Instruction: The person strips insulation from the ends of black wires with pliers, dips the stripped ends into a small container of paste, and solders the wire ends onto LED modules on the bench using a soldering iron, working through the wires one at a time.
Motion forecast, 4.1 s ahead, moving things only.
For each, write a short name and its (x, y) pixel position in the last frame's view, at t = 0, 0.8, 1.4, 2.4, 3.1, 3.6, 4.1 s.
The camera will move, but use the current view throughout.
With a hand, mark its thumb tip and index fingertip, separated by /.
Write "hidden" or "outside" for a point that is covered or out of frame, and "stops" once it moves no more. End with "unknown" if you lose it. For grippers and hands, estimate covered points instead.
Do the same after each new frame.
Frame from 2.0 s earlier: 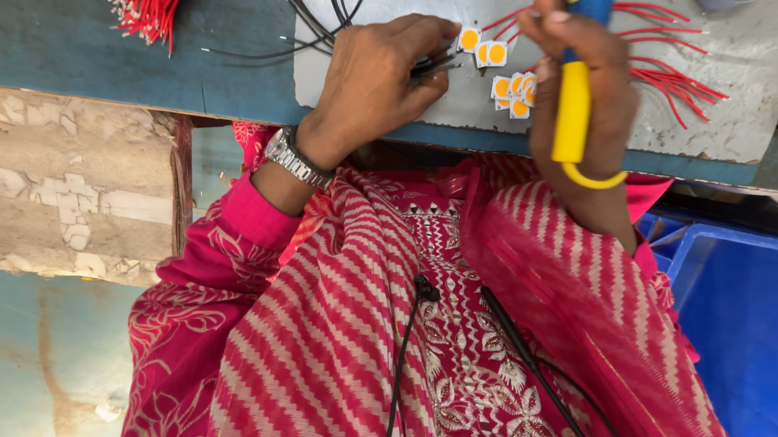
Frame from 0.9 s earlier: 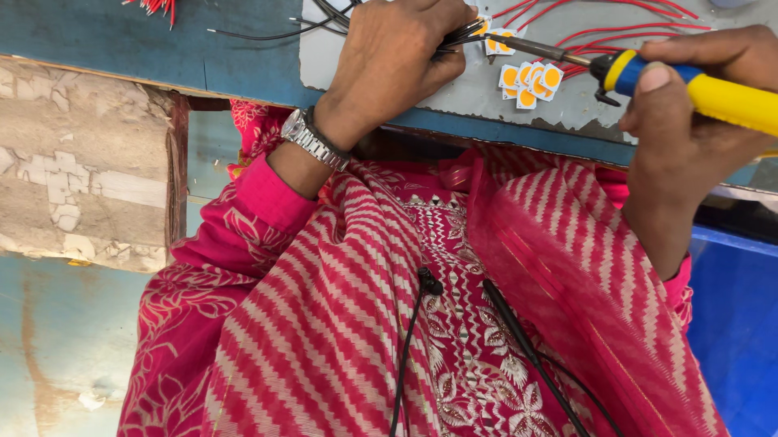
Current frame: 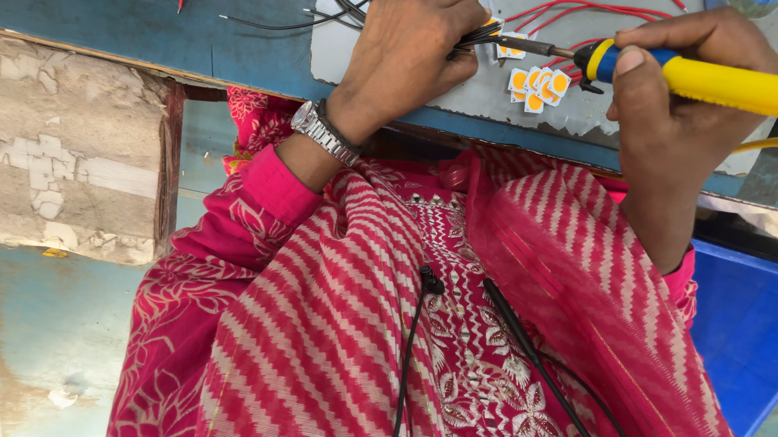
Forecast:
yellow and blue soldering iron: (632, 63) (636, 59) (633, 57) (636, 55) (656, 52) (626, 12) (565, 1)
small bunch of black wires: (411, 32) (415, 31) (414, 31) (416, 30) (417, 28) (382, 5) (410, 17)
white and yellow LED module: (503, 47) (503, 47) (503, 47) (503, 47) (503, 47) (503, 47) (513, 23)
white and yellow LED module: (515, 46) (515, 46) (515, 46) (515, 46) (515, 46) (515, 46) (525, 26)
left hand: (461, 53)/(478, 20) (461, 50)/(478, 24) (465, 50)/(479, 23) (464, 46)/(482, 23) (465, 47)/(479, 23) (469, 1)/outside (475, 17)/outside
right hand: (633, 50)/(639, 55) (637, 55)/(648, 46) (632, 51)/(641, 47) (638, 54)/(641, 46) (661, 45)/(665, 36) (597, 32)/outside (521, 40)/outside

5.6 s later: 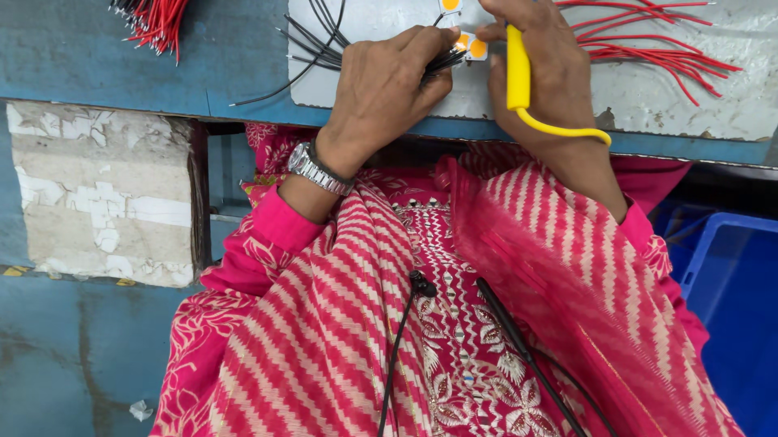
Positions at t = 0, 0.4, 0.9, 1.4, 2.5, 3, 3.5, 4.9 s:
yellow and blue soldering iron: (517, 27) (596, 27) (641, 64) (596, 54) (588, 51) (590, 49) (598, 47) (671, 8)
small bunch of black wires: (374, 63) (374, 51) (374, 54) (379, 57) (387, 55) (386, 55) (389, 53) (439, 35)
white and yellow LED module: (478, 49) (452, 54) stops
left hand: (448, 69)/(451, 34) (439, 62)/(442, 36) (431, 68)/(441, 39) (435, 66)/(444, 44) (441, 63)/(445, 45) (442, 65)/(443, 48) (445, 62)/(449, 41) (442, 49)/(447, 25)
right hand: (504, 57)/(496, 10) (581, 55)/(589, 23) (657, 52)/(658, 43) (591, 51)/(603, 43) (589, 59)/(587, 50) (596, 54)/(594, 46) (602, 52)/(605, 40) (623, 0)/outside

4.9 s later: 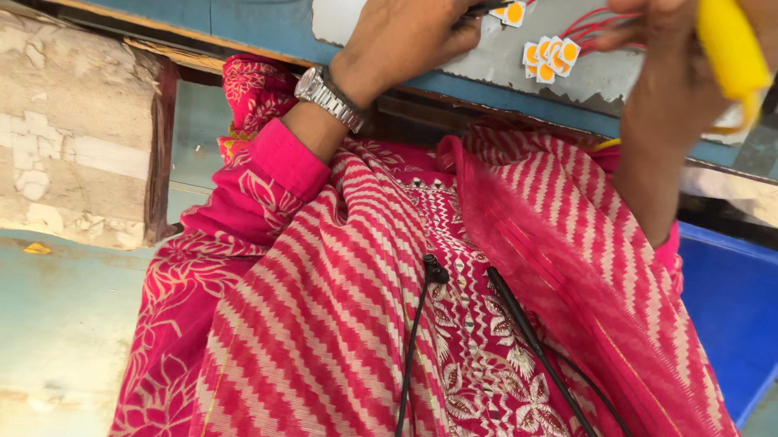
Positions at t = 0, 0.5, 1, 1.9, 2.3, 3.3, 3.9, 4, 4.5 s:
yellow and blue soldering iron: (717, 18) (587, 8) outside outside (680, 3) (647, 71) (656, 67) (663, 68) (645, 65)
small bunch of black wires: (474, 10) outside outside (431, 11) (430, 7) (415, 27) stops
white and yellow LED module: (514, 13) (514, 13) (514, 13) outside outside (523, 23) stops
right hand: (675, 3)/outside (562, 4)/outside outside (589, 5)/outside (643, 19)/outside (647, 76)/(659, 62) (655, 73)/(657, 64) (658, 78)/(657, 70) (644, 74)/(655, 63)

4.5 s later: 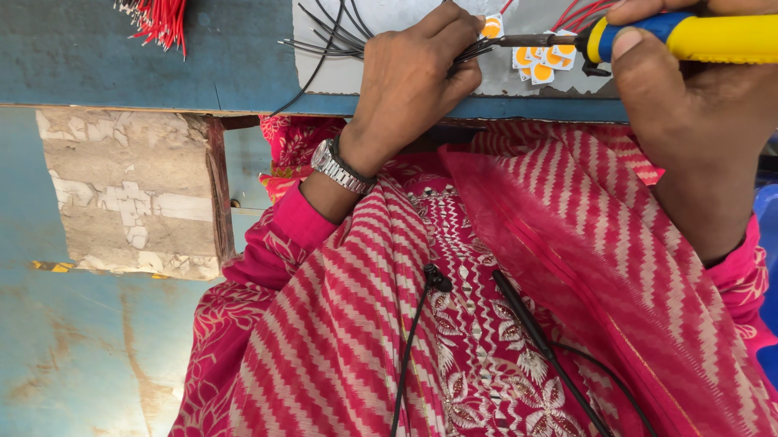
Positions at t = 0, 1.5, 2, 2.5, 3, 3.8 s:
yellow and blue soldering iron: (632, 39) (631, 37) (642, 35) (628, 36) (651, 36) (662, 27)
right hand: (633, 48)/(644, 34) (627, 36)/(636, 25) (648, 58)/(660, 35) (637, 49)/(656, 27) (658, 51)/(659, 45) (670, 40)/(692, 24)

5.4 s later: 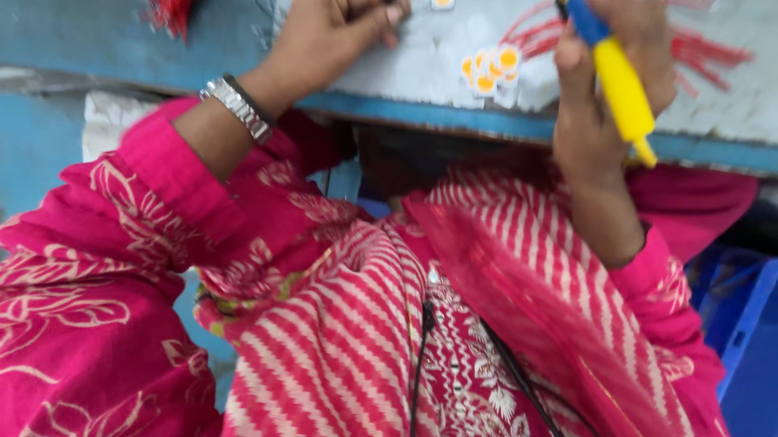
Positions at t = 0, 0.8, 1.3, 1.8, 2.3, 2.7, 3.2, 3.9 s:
yellow and blue soldering iron: (590, 22) (688, 77) (609, 52) (582, 37) (572, 59) (599, 58) outside outside
small bunch of black wires: hidden (388, 88) (386, 106) (386, 109) (380, 111) (375, 105) (384, 97) (405, 91)
white and yellow LED module: hidden hidden hidden (493, 87) (481, 105) (478, 104) (488, 99) (475, 66)
white and yellow LED module: hidden hidden hidden (493, 66) (483, 81) (443, 43) stops
right hand: (560, 48)/(596, 10) (607, 124)/(663, 92) (522, 142)/(545, 70) (513, 116)/(529, 51) (507, 130)/(515, 68) (527, 131)/(547, 71) outside outside

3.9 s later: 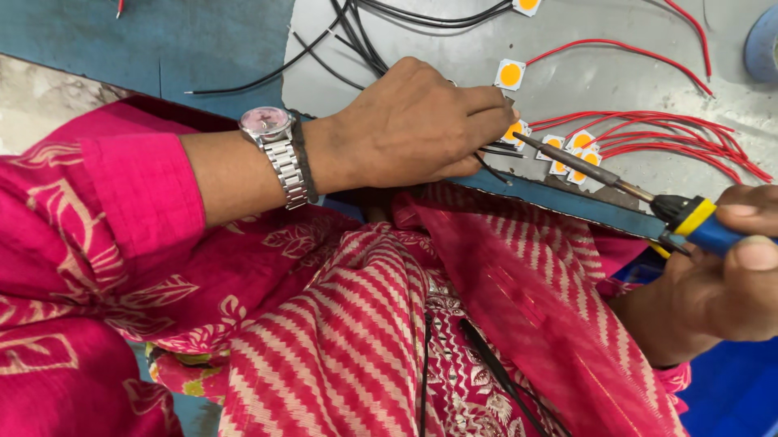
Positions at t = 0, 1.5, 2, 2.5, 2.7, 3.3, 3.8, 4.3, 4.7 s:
yellow and blue soldering iron: (720, 233) (761, 182) (755, 187) (748, 192) (745, 194) (698, 186) (733, 182) (759, 176) outside
small bunch of black wires: (411, 100) (437, 84) outside (400, 66) (403, 80) (404, 80) (407, 77) (407, 76) (450, 19)
white and yellow LED module: (514, 131) (514, 131) (514, 131) (514, 131) (514, 131) (514, 131) (514, 131) (514, 131) (537, 26)
left hand: (471, 157)/(501, 115) (495, 132)/(497, 114) (513, 72)/(524, 36) (458, 122)/(467, 92) (459, 135)/(477, 100) (461, 135)/(464, 106) (466, 133)/(462, 108) (469, 132)/(466, 103) (519, 37)/(518, 20)
right hand: (751, 254)/(732, 242) outside/(773, 192) unknown

